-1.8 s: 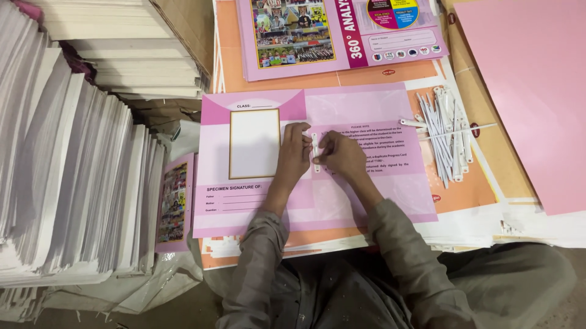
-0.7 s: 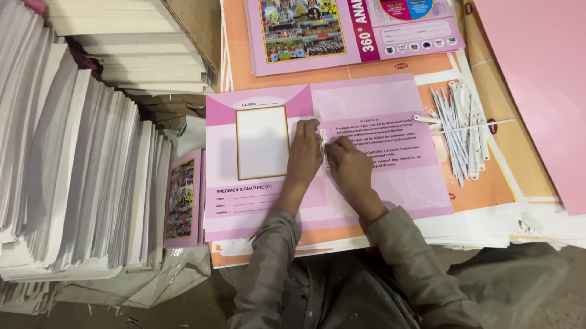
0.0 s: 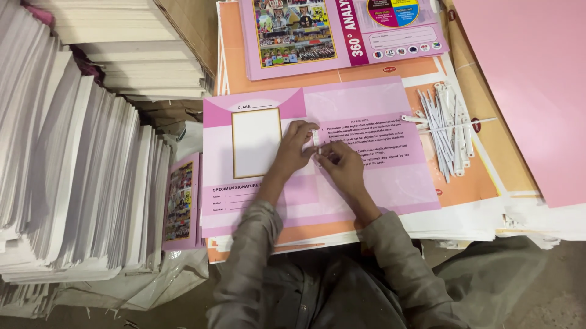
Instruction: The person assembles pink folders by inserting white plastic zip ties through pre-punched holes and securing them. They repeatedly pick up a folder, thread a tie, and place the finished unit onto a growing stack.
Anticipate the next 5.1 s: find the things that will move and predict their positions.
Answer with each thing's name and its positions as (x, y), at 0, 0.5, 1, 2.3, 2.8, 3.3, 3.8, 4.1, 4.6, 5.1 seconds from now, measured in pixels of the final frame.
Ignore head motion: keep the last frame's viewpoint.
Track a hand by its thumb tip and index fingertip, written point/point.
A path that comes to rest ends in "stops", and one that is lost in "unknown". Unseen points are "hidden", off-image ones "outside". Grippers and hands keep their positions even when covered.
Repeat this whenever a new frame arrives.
pink printed folder: (317, 158) (317, 158) (317, 158) (315, 163) (314, 162) (314, 162) (314, 162) (308, 164) (300, 164) (259, 173)
white plastic fastener bar: (317, 147) (320, 159) (319, 155) (317, 151) (316, 151) (315, 150) (315, 151) (313, 150) hidden hidden
left hand: (314, 149)/(317, 128) (308, 148)/(316, 135) (308, 144)/(314, 134) (312, 156)/(315, 135) (307, 154)/(313, 138) (313, 160)/(315, 135) (311, 156)/(309, 133) (304, 153)/(298, 134) (282, 149)/(275, 141) (254, 171)/(256, 154)
right hand: (317, 159)/(322, 154) (322, 162)/(323, 158) (318, 156)/(321, 147) (317, 160)/(321, 146) (322, 148)/(318, 144) (322, 160)/(321, 155) (321, 153)/(316, 135) (399, 163)/(412, 148) (323, 186)/(325, 156) (281, 206)/(291, 172)

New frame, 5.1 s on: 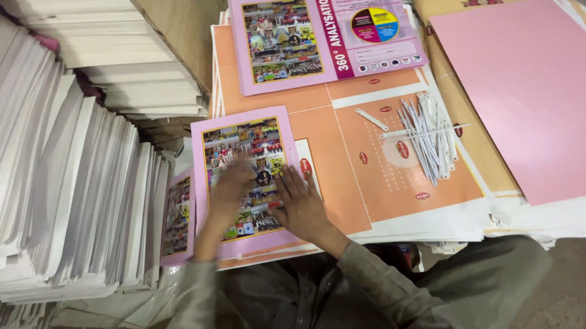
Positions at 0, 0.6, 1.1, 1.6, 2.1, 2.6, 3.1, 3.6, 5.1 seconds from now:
pink printed folder: (249, 181) (251, 179) (248, 171) (245, 181) (223, 170) stops
pink printed folder: (328, 38) (328, 38) (322, 28) (335, 25) (321, 169) (283, 170) (288, 172) (290, 174) (285, 166)
left hand: (243, 179)/(246, 162) (287, 147)/(284, 137) (290, 146)/(286, 135) (275, 145)/(275, 125) (250, 208)/(224, 183) (319, 218)/(322, 193) (331, 131)/(318, 104) (268, 164)/(236, 135) (258, 209)/(224, 170)
right hand: (270, 212)/(280, 179) (318, 94)/(316, 62) (328, 77)/(323, 69) (406, 10)/(425, 4) (366, 190)/(376, 162) (312, 238)/(292, 208) (309, 240)/(295, 210) (395, 146)/(391, 138) (325, 152)/(324, 144)

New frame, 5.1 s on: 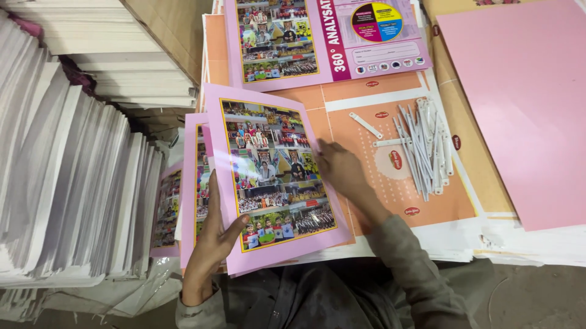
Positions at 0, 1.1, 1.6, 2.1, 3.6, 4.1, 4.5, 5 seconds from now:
pink printed folder: (277, 175) (289, 177) (289, 177) (290, 176) (299, 169) (302, 172) (317, 185) (342, 181)
left hand: (247, 218)/(214, 176) (259, 214)/(228, 175) (257, 212)/(228, 173) (260, 211)/(230, 171) (274, 208)/(249, 164) (264, 202)/(273, 162) (342, 210)/(312, 158) (356, 200)/(334, 166)
right hand: (321, 159)/(321, 149) (339, 185)/(343, 185) (337, 174)/(340, 173) (337, 159)/(332, 152) (351, 189)/(351, 164) (352, 188)/(345, 174) (348, 191)/(345, 185) (535, 243)/(528, 235)

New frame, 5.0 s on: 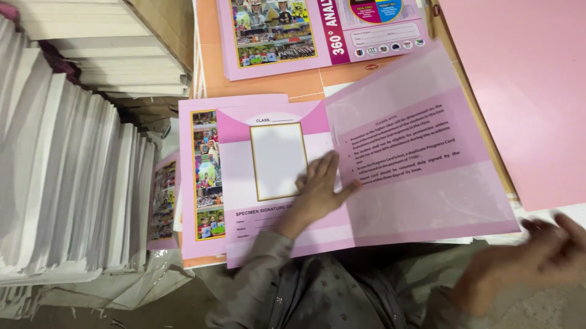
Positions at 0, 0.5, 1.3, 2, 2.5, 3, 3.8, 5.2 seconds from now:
pink printed folder: (343, 169) (341, 174) (341, 175) (314, 170) (306, 184) stops
white plastic fastener bar: hidden hidden hidden hidden hidden hidden (346, 115) (313, 160)
thin white plastic tie: hidden hidden (339, 150) (312, 141) (295, 143) (296, 143) (301, 147) (300, 149)
left hand: (358, 188)/(334, 155) (333, 140)/(331, 119) (327, 143)/(324, 119) (315, 142)/(313, 136) (301, 147)/(295, 142) (301, 146)/(296, 143) (300, 147)/(296, 146) (297, 147)/(297, 141)
right hand: (542, 224)/(534, 217) (350, 187)/(349, 181) (338, 139)/(345, 134) (485, 151)/(485, 142) (441, 111)/(447, 108) (433, 88)/(435, 85) (357, 117)/(354, 112) (309, 149)/(306, 154)

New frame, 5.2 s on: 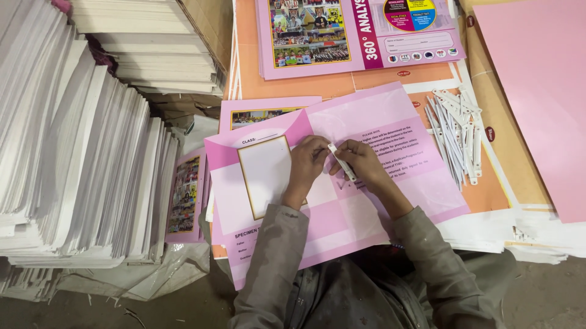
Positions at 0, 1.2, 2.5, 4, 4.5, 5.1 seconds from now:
white plastic fastener bar: (342, 162) (337, 165) (332, 170) (330, 173) (328, 174) (330, 169)
left hand: (327, 149)/(327, 142) (346, 183)/(342, 182) (329, 182)/(323, 149) (327, 178)/(320, 154) (322, 170)/(321, 149) (331, 171)/(323, 141)
right hand: (339, 151)/(335, 156) (333, 155)/(333, 161) (343, 184)/(331, 158) (329, 169)/(326, 157) (330, 167)/(327, 159) (342, 187)/(343, 182)

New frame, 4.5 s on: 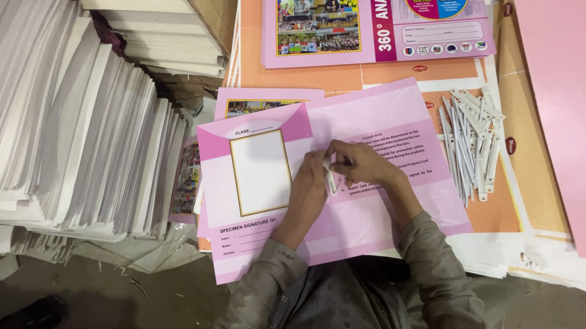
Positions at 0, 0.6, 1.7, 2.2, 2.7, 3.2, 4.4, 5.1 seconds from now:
pink printed folder: (326, 181) (326, 181) (326, 181) (326, 181) (326, 181) (326, 181) (339, 184) (268, 170)
left hand: (324, 171)/(323, 149) (334, 172)/(326, 140) (333, 172)/(329, 149) (333, 176)/(330, 154) (332, 179)/(331, 147) (330, 179)/(330, 153) (320, 193)/(309, 165) (277, 183)/(282, 159)
right hand: (333, 169)/(329, 159) (344, 190)/(345, 185) (338, 191)/(341, 173) (337, 192)/(343, 173) (335, 190)/(334, 161) (334, 187)/(333, 163) (452, 196)/(460, 178) (290, 195)/(316, 162)

